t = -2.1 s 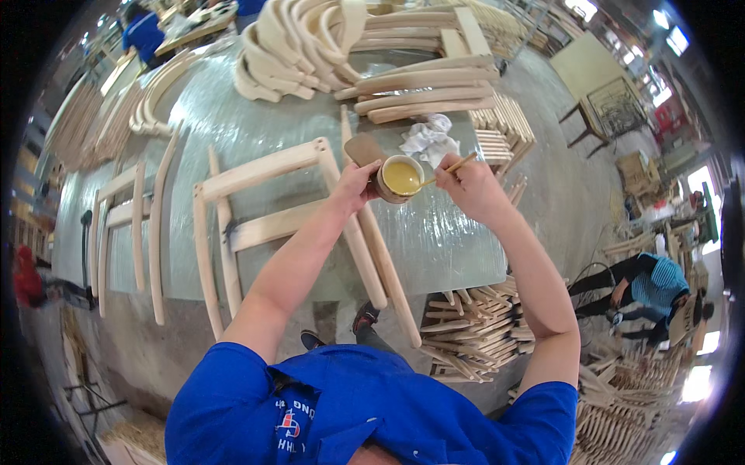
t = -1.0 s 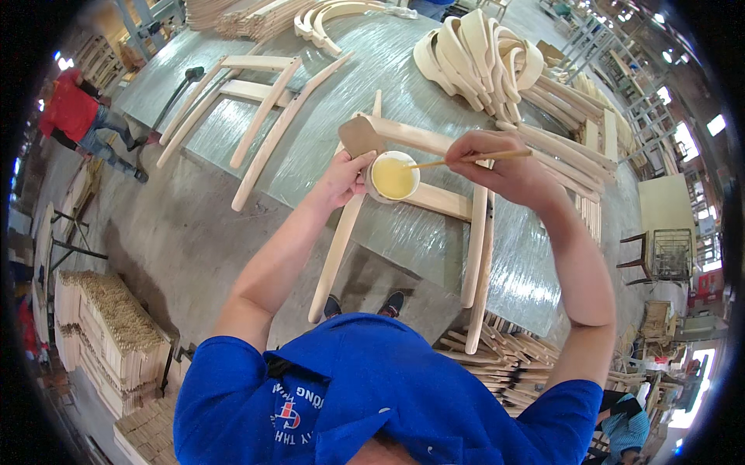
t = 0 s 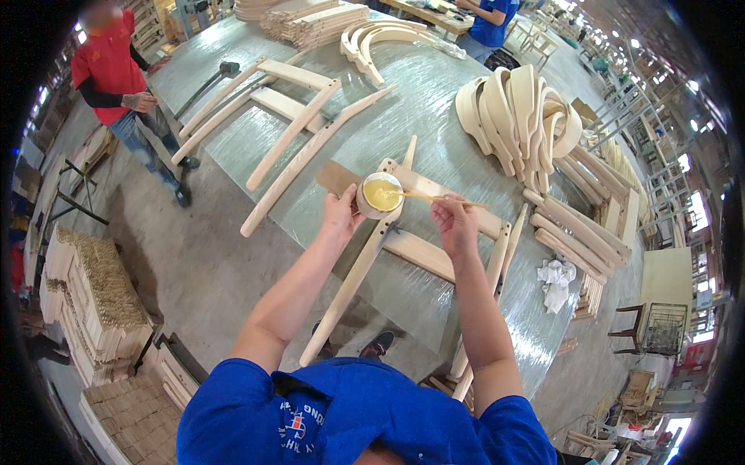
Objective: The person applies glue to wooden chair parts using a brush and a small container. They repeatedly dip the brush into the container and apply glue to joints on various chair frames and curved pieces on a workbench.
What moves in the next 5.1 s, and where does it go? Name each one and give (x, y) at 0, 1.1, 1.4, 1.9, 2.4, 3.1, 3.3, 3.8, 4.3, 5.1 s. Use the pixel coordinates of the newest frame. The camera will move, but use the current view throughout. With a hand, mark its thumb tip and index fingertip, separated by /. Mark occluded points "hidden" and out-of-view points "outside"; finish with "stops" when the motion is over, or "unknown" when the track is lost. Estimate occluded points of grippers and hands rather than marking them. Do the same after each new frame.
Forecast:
small glue cup with brown card: (380, 195) (342, 195) (339, 196) (338, 199) (341, 193) (359, 199) (373, 202) (347, 214) (325, 224) (322, 226)
thin wooden glue brush: (438, 199) (405, 148) (410, 140) (404, 139) (399, 152) (421, 195) (432, 203) (439, 209) (410, 214) (400, 210)
left hand: (354, 185)/(357, 185) (320, 189)/(321, 188) (317, 192)/(319, 191) (317, 193)/(320, 194) (318, 185)/(320, 185) (333, 190)/(337, 190) (346, 194)/(348, 193) (323, 208)/(326, 207) (301, 222)/(304, 219) (301, 223)/(301, 220)
right hand: (447, 198)/(447, 195) (397, 146)/(405, 151) (401, 140)/(409, 144) (395, 140)/(402, 143) (398, 154)/(398, 154) (430, 189)/(426, 192) (438, 198)/(437, 201) (439, 205)/(439, 207) (403, 216)/(408, 214) (396, 209)/(402, 210)

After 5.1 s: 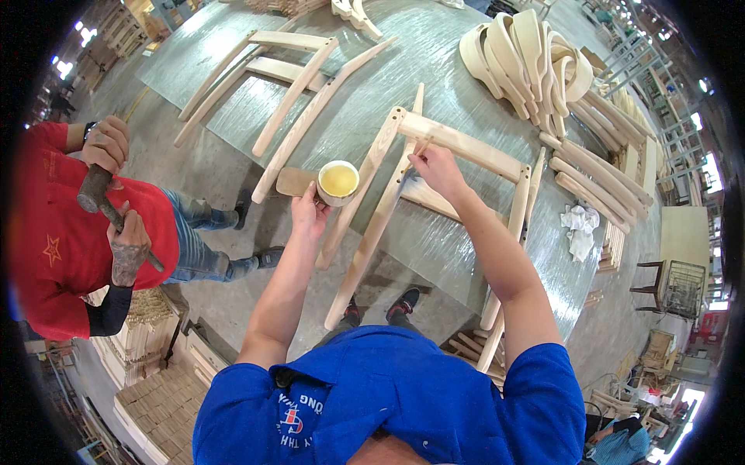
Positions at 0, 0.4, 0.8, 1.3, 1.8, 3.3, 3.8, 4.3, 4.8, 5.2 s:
small glue cup with brown card: (338, 183) (339, 179) (366, 169) (435, 168) (505, 176) (483, 191) (486, 189) (479, 179) (467, 175) (508, 203)
thin wooden glue brush: (417, 157) (423, 151) (429, 146) (507, 178) (567, 192) (546, 156) (548, 167) (557, 172) (533, 196) (544, 221)
left hand: (315, 181)/(315, 179) (316, 176)/(317, 174) (339, 160)/(339, 158) (413, 158)/(414, 156) (487, 163)/(485, 162) (467, 180)/(459, 183) (468, 177)/(460, 180) (457, 165)/(454, 164) (443, 161)/(444, 156) (491, 190)/(489, 187)
right hand: (413, 156)/(419, 157) (418, 152)/(425, 155) (425, 142)/(426, 151) (520, 174)/(517, 176) (574, 189)/(569, 191) (545, 154)/(549, 156) (546, 163)/(549, 167) (550, 168)/(551, 173) (545, 196)/(541, 195) (558, 223)/(552, 227)

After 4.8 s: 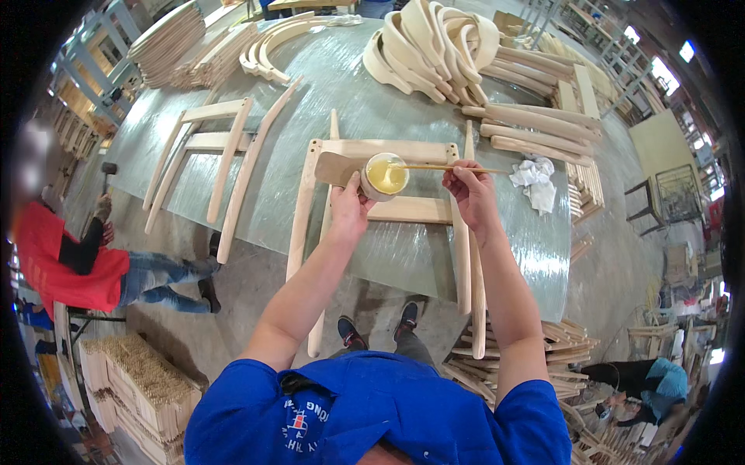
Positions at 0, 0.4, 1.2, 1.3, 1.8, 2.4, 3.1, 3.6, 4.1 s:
small glue cup with brown card: (384, 177) (439, 187) (421, 208) (422, 210) (420, 224) (468, 288) (454, 290) (449, 291) (447, 278)
thin wooden glue brush: (448, 169) (483, 189) (503, 194) (503, 195) (494, 192) (513, 198) (510, 233) (507, 226) (508, 219)
left hand: (357, 173)/(358, 169) (414, 181)/(413, 179) (395, 207)/(393, 205) (394, 209)/(394, 206) (394, 222)/(394, 219) (455, 267)/(452, 264) (438, 269)/(436, 268) (432, 270)/(430, 269) (426, 260)/(424, 259)
right hand: (459, 164)/(456, 165) (494, 183)/(490, 190) (492, 192)/(495, 192) (491, 193)/(494, 193) (481, 189)/(484, 189) (502, 199)/(503, 197) (502, 233)/(501, 233) (505, 222)/(502, 226) (505, 214)/(502, 221)

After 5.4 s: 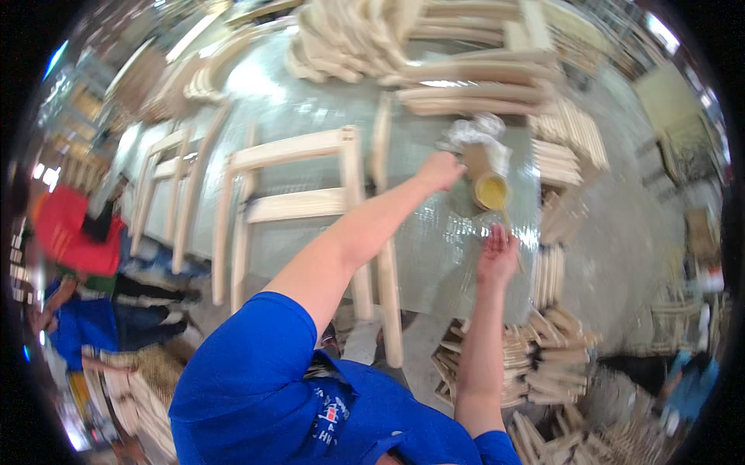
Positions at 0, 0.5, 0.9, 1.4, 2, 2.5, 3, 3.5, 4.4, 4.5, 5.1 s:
thin wooden glue brush: (510, 237) (479, 241) stops
wooden chair frame: (300, 200) (290, 210) (304, 205) (317, 206) (327, 206) (293, 199) (245, 182) (250, 176) stops
left hand: (465, 167)/(455, 174) (173, 265)/(172, 265) (192, 219)/(184, 216) (197, 207)/(192, 206) (185, 220)/(181, 218) (218, 274)/(206, 255) (203, 246)/(198, 232) (134, 205)/(137, 196) (287, 279)/(291, 274) (294, 279)/(298, 275) (277, 249)/(281, 245)
right hand: (518, 237)/(508, 228) (382, 284)/(391, 272) (376, 262)/(412, 250) (386, 258)/(414, 249) (390, 261)/(418, 248) (351, 248)/(379, 248) (305, 223)/(329, 223) (297, 244)/(310, 238) (394, 358)/(402, 354) (394, 361)/(400, 357) (381, 349)/(388, 347)

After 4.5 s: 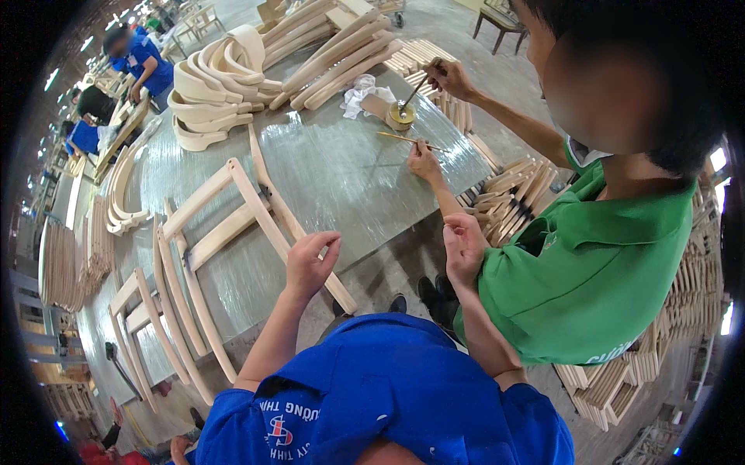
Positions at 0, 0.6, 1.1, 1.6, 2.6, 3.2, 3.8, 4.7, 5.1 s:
metal rod with flat head: (416, 91) (416, 91) (416, 91) (416, 91) (391, 206) (361, 251) (454, 117) (427, 115) (427, 115)
left hand: (337, 242)/(337, 237) (302, 244)/(303, 239) (311, 247)/(312, 241) (350, 234)/(359, 224) (344, 189)/(354, 184) (345, 220)/(355, 218) (384, 234)/(387, 231) (299, 273)/(303, 272) (279, 291)/(287, 302)
right hand: (450, 226)/(451, 218) (435, 231)/(438, 224) (431, 233)/(434, 226) (420, 238)/(418, 232) (391, 242)/(417, 192) (409, 257)/(410, 240) (460, 138)/(457, 133) (399, 24)/(396, 24) (343, 6)/(340, 6)

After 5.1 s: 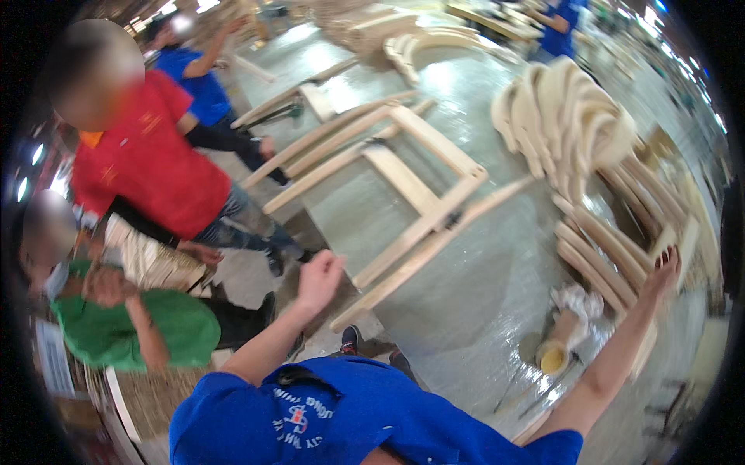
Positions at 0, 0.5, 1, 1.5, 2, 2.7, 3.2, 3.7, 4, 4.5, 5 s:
curved wooden backrest panels: hidden hidden hidden hidden hidden (586, 101) (587, 98) (588, 96) (589, 70) (503, 188) (267, 245)
left hand: (345, 255)/(338, 264) (354, 277)/(351, 277) (341, 244)/(339, 243) (384, 265)/(384, 255) (371, 226)/(366, 207) (382, 209)/(373, 193) (378, 209)/(370, 193) (379, 209)/(372, 193) (375, 209)/(368, 194) (351, 169)/(313, 129) (247, 205)/(237, 184)
right hand: (682, 252)/(682, 247) (542, 235)/(539, 234) (357, 326)/(360, 318) (409, 338)/(409, 331) (478, 246)/(476, 243) (588, 98)/(586, 86) unknown

